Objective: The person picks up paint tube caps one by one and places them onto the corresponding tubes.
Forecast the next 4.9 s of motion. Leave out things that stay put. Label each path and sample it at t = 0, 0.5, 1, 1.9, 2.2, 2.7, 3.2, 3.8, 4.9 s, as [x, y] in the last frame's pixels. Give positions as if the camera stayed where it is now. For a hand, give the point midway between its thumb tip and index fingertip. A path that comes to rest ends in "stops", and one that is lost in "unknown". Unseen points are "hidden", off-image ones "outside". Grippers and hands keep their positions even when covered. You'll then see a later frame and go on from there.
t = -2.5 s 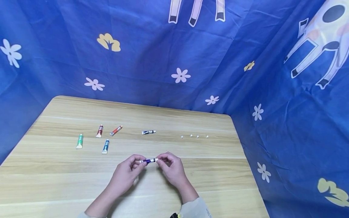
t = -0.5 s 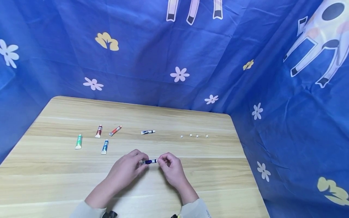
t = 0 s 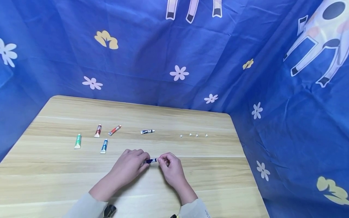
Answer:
purple paint tube: [149, 161] [148, 158] [148, 154] [147, 145] [147, 143] [147, 140] stops
small white cap: [158, 159] [157, 158] [155, 154] [153, 143] [153, 142] [153, 140] stops
left hand: [139, 163] [138, 161] [136, 156] [136, 147] [135, 145] [135, 141] [135, 140] [116, 139] [90, 145]
right hand: [148, 161] [148, 161] [155, 157] [181, 146] [189, 144] [199, 141] [201, 139] [202, 137] [200, 134]

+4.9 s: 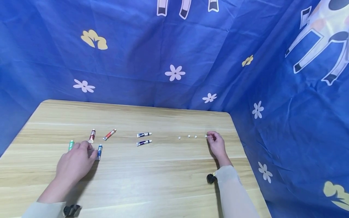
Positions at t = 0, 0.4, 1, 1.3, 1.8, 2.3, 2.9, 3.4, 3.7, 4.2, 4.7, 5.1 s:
light blue paint tube: [99, 153] [99, 153] [101, 149] [101, 150] [100, 151] [100, 151] [98, 152] [98, 151] [97, 153] [98, 160] [99, 160] [102, 160]
small white cap: [206, 136] [206, 136] [206, 136] [205, 136] [206, 136] [206, 136] [209, 136] [210, 136] [211, 138] [207, 142] [201, 146] [197, 148]
left hand: [83, 151] [81, 154] [88, 149] [87, 152] [85, 153] [86, 153] [89, 154] [88, 152] [85, 153] [85, 155] [89, 159] [93, 161]
right hand: [199, 135] [198, 135] [197, 136] [197, 136] [197, 136] [198, 136] [200, 136] [200, 136] [201, 138] [197, 142] [192, 145] [187, 146]

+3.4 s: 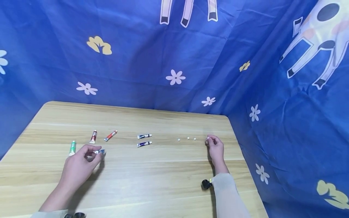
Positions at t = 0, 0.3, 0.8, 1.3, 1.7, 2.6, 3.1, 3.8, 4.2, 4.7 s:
light blue paint tube: [100, 151] [99, 153] [100, 160] [101, 159] [104, 160] [114, 163] [123, 167] [134, 169] [140, 172] [142, 173]
small white cap: [208, 138] [210, 140] [206, 143] [200, 147] [197, 148] [186, 152] [179, 156] [163, 162] [155, 167] [151, 169]
left hand: [90, 153] [87, 153] [87, 155] [92, 159] [95, 161] [104, 167] [112, 172] [122, 173] [128, 173] [129, 175]
right hand: [199, 138] [200, 139] [196, 143] [191, 147] [187, 148] [175, 152] [168, 155] [152, 163] [144, 169] [140, 170]

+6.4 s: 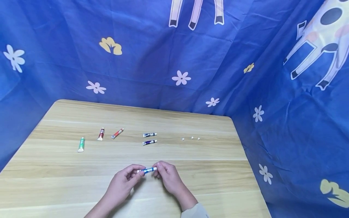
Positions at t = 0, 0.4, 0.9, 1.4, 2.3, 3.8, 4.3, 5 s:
light blue paint tube: [147, 171] [146, 170] [146, 170] [145, 170] [147, 171] [149, 149] stops
small white cap: [155, 168] [154, 167] [155, 167] [154, 168] [156, 168] [155, 149] stops
left hand: [135, 172] [134, 170] [134, 170] [134, 172] [137, 172] [136, 151] [137, 150] [122, 154]
right hand: [144, 168] [144, 169] [144, 169] [144, 169] [146, 170] [149, 167] [154, 162] [169, 151]

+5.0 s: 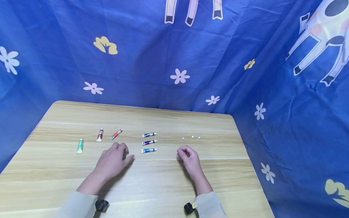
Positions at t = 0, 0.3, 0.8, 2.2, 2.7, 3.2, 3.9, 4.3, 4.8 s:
green paint tube: [80, 146] [80, 146] [80, 146] [81, 146] [81, 146] [81, 146] [80, 146] [82, 143] [92, 142]
small white cap: [199, 137] [199, 137] [199, 137] [199, 137] [200, 137] [200, 137] [202, 136] [205, 134] [207, 135]
left hand: [120, 155] [101, 148] [76, 145] [66, 149] [67, 149] [67, 149] [67, 149] [70, 146] [81, 146]
right hand: [169, 152] [177, 148] [185, 144] [193, 137] [191, 137] [190, 137] [193, 136] [195, 133] [197, 134]

